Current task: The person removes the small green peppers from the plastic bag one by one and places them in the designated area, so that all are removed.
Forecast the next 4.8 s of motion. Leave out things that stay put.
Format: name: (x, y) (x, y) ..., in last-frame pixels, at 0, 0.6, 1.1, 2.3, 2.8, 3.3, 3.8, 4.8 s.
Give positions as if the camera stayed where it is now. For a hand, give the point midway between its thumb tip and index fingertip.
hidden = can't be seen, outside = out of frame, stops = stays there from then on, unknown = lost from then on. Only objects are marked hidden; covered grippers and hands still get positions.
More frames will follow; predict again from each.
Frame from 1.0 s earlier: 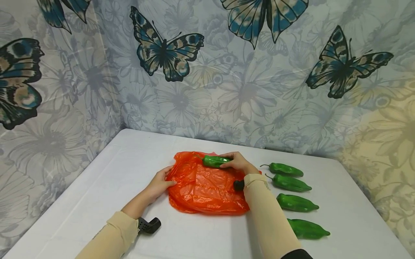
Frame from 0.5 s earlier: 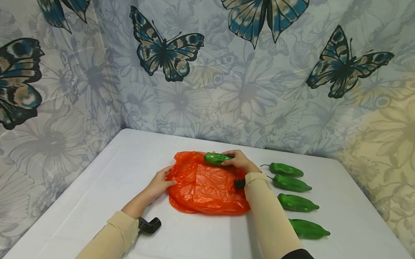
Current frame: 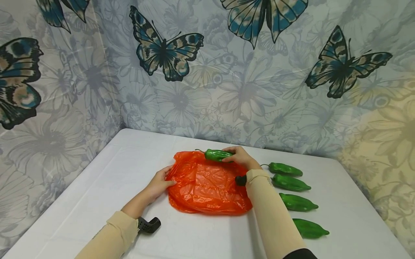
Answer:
green pepper: (219, 155) (218, 151) (219, 148) (231, 162) (236, 175) (246, 193) (253, 204) (286, 230)
right hand: (227, 157) (226, 152) (228, 148) (240, 163) (245, 177) (255, 194) (262, 205) (295, 229)

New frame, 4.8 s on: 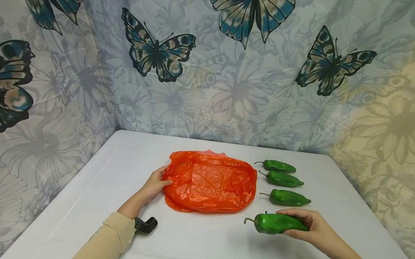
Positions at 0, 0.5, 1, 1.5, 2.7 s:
green pepper: (279, 224) (290, 230) (295, 238) (300, 246) (303, 250)
right hand: (288, 223) (298, 229) (304, 238) (309, 245) (311, 248)

